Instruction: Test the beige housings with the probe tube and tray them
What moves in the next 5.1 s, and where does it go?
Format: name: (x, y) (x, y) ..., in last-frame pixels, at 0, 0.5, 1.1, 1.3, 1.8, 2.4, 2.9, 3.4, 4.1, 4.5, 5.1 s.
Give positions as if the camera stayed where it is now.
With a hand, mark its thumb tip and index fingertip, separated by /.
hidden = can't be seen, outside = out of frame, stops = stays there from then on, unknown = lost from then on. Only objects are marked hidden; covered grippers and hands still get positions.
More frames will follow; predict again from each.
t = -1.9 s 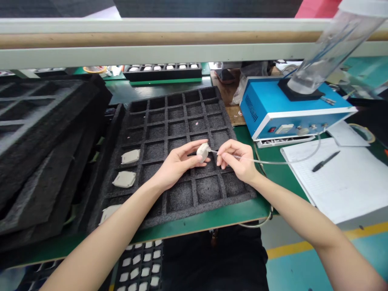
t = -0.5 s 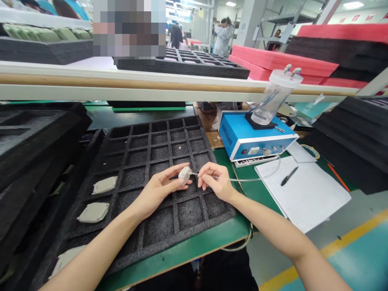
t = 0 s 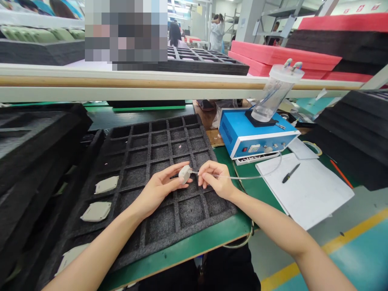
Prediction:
right hand: (199, 177)/(200, 176) (199, 176)/(200, 176) (200, 177)/(200, 176) (201, 177)/(200, 176) (201, 177)/(200, 176) (200, 177)/(200, 177) (200, 177)/(200, 177) (200, 176)/(200, 177) (199, 177)/(200, 177) (199, 177)/(200, 176) (206, 161)/(205, 155)

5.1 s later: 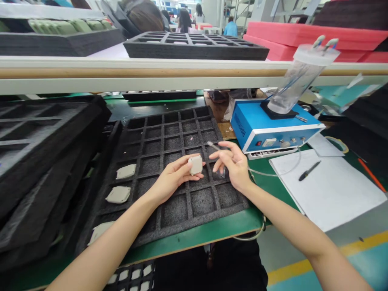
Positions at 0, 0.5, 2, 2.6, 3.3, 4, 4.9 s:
beige square housing: (195, 165) (198, 168) (198, 178) stops
beige square housing: (118, 195) (118, 195) hidden (118, 197) (202, 163) (201, 164) (109, 179)
clear probe tube: (262, 174) (267, 181) (274, 192) stops
left hand: (196, 164)/(199, 157) (198, 167)/(200, 162) (147, 170)/(149, 171) (121, 198)/(120, 191) (208, 168)/(203, 160) (204, 167)/(199, 158) (105, 176)/(106, 170)
right hand: (218, 154)/(218, 147) (204, 167)/(204, 172) (216, 158)/(214, 152) (214, 161)/(211, 157) (208, 165)/(204, 166) (208, 165)/(206, 168) (212, 162)/(211, 163)

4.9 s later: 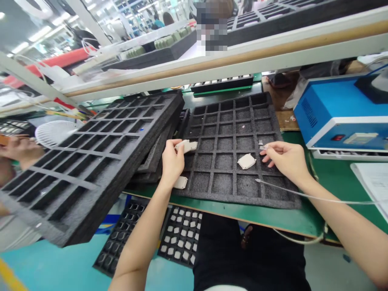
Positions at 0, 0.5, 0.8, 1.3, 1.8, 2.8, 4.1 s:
beige square housing: (247, 162) (247, 162) (247, 162) (249, 158) (252, 147) (253, 150) (247, 141)
beige square housing: (183, 146) (186, 158) stops
clear probe tube: (346, 202) (346, 202) (346, 202) (346, 202) (346, 202) (346, 202) outside
left hand: (182, 144)/(182, 141) (188, 162)/(190, 153) (219, 157)/(222, 154) (250, 161)/(246, 159) (257, 149)/(255, 144) (256, 151)/(257, 147) (244, 137)/(249, 134)
right hand: (264, 149)/(262, 150) (263, 149)/(260, 151) (262, 150)/(260, 151) (264, 148)/(263, 150) (264, 148)/(265, 150) (258, 150)/(261, 155) (386, 261)/(361, 262)

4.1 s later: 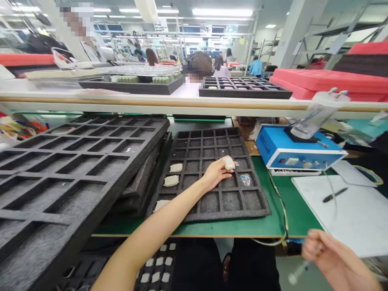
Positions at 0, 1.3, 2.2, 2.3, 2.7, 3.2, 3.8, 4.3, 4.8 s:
clear probe tube: (332, 222) (278, 172) (274, 170) (274, 170) (274, 170) (274, 174) (274, 174) (274, 174) (284, 176)
left hand: (226, 159)/(230, 157) (228, 159)/(232, 158) (227, 159)/(231, 158) (228, 159)/(232, 158) (228, 159)/(232, 159) (232, 165)/(235, 159) stops
right hand: (318, 234)/(309, 241) (251, 164)/(248, 165) (251, 164)/(249, 165) (251, 164)/(248, 164) (252, 164)/(248, 165) (247, 166)/(246, 165) stops

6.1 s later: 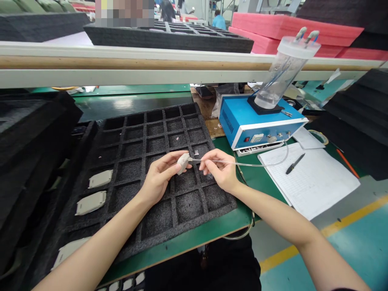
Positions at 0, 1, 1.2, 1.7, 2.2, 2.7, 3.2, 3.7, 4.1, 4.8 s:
beige square housing: (183, 162) (183, 162) (183, 162) (183, 162) (183, 162) (178, 159) (192, 164) (196, 165) (196, 163) (165, 160)
clear probe tube: (249, 165) (249, 165) (249, 165) (249, 164) (249, 164) (261, 196) stops
left hand: (184, 164)/(188, 153) (184, 165)/(188, 153) (184, 164)/(187, 153) (183, 164)/(187, 152) (183, 164)/(187, 153) (175, 152)/(184, 155) (189, 162)/(190, 158) (190, 166)/(190, 161) (190, 165)/(191, 160) (84, 207)/(93, 203)
right hand: (204, 161)/(202, 162) (204, 161)/(202, 162) (204, 162)/(202, 162) (204, 162)/(202, 163) (204, 161)/(202, 162) (199, 169)/(196, 161) (194, 164)/(196, 170) (196, 168)/(197, 172) (201, 166)/(200, 168) (200, 167)/(200, 169)

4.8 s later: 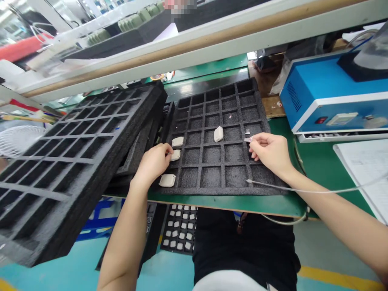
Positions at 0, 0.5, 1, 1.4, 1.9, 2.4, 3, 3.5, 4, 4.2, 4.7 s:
beige square housing: (219, 134) (219, 134) (219, 134) (219, 134) (219, 134) (219, 134) (219, 134) (219, 134) (221, 133) (224, 134) (227, 134)
beige square housing: (175, 154) (179, 141) (229, 136) (233, 139) (234, 143) (209, 136) (173, 158) (170, 159) stops
small flat metal piece: (248, 140) (245, 140) (245, 139) (243, 142) (242, 146) (255, 139) hidden hidden hidden hidden hidden
left hand: (170, 155)/(173, 154) (184, 144)/(183, 141) (231, 137)/(232, 133) (235, 141)/(238, 138) (236, 145)/(238, 145) (210, 137)/(211, 127) (167, 157)/(174, 151) (202, 143)/(206, 141) (220, 134)/(217, 130) (223, 134)/(220, 130) (234, 134)/(225, 130)
right hand: (250, 142)/(249, 145) (249, 144)/(247, 145) (246, 141)/(246, 143) (242, 144)/(243, 145) (236, 148)/(243, 152) (255, 133)/(254, 136) (249, 133)/(254, 132) (249, 128)/(247, 130) (246, 134)/(246, 133) (243, 136)/(249, 134) (245, 133)/(245, 130)

